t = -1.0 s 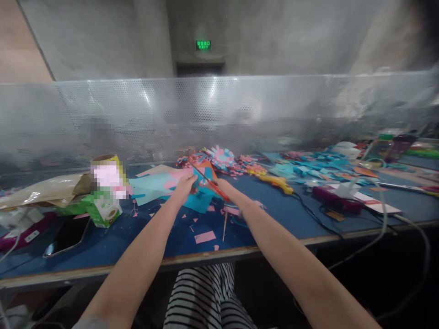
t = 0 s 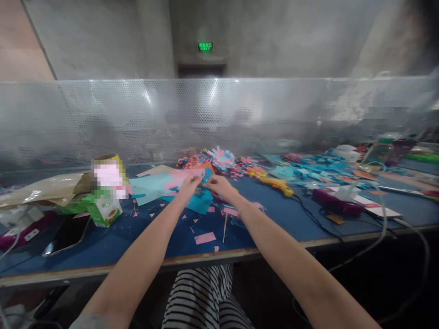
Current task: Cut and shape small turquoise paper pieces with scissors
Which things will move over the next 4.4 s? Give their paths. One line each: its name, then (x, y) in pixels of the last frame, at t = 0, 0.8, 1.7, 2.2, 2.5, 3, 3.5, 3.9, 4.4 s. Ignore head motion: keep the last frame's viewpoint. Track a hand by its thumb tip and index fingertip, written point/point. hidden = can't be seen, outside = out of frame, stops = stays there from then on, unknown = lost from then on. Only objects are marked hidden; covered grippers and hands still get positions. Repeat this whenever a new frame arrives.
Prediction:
left hand: (204, 177)/(201, 179) (200, 182)/(201, 178) (207, 182)/(201, 180) stops
right hand: (203, 184)/(210, 186) (209, 180)/(206, 177) (207, 179)/(207, 173) (206, 180)/(206, 173) (206, 179)/(206, 174) (208, 173)/(209, 176) (209, 173)/(212, 177) (210, 171)/(210, 175) (208, 172)/(207, 176)

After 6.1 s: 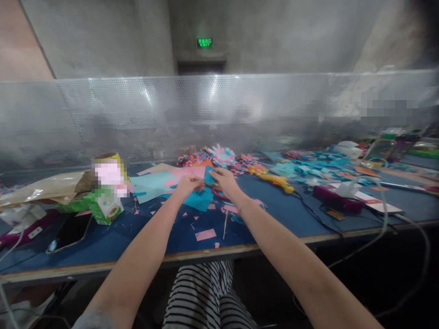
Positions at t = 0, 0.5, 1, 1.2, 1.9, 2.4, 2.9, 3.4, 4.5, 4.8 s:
left hand: (207, 181)/(204, 182) (206, 179)/(205, 180) (205, 181)/(204, 184) (204, 180)/(204, 183) (207, 181)/(206, 185) (208, 180)/(205, 185) (208, 180)/(206, 183) (202, 175)/(201, 177) (206, 179)/(205, 172) (203, 179)/(204, 172)

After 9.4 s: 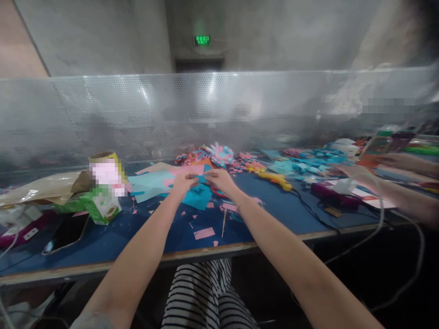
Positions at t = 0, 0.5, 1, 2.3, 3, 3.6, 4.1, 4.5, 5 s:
right hand: (203, 178)/(203, 175) (204, 176)/(205, 176) (207, 170)/(207, 174) (203, 175)/(205, 177) (202, 176)/(207, 178) (205, 179)/(209, 179) (202, 178)/(205, 179) (205, 179)/(207, 179) (210, 175)/(206, 176)

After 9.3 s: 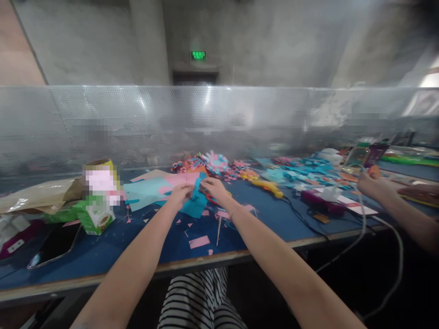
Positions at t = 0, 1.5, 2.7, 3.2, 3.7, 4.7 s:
left hand: (197, 186)/(194, 187) (195, 189)/(198, 183) (198, 182)/(198, 175) (199, 183)/(199, 178) (200, 183)/(199, 178) (199, 184)/(198, 184)
right hand: (199, 183)/(201, 186) (203, 186)/(201, 185) (205, 182)/(200, 176) (208, 183)/(201, 180) (206, 184)/(201, 182) (203, 181)/(202, 178)

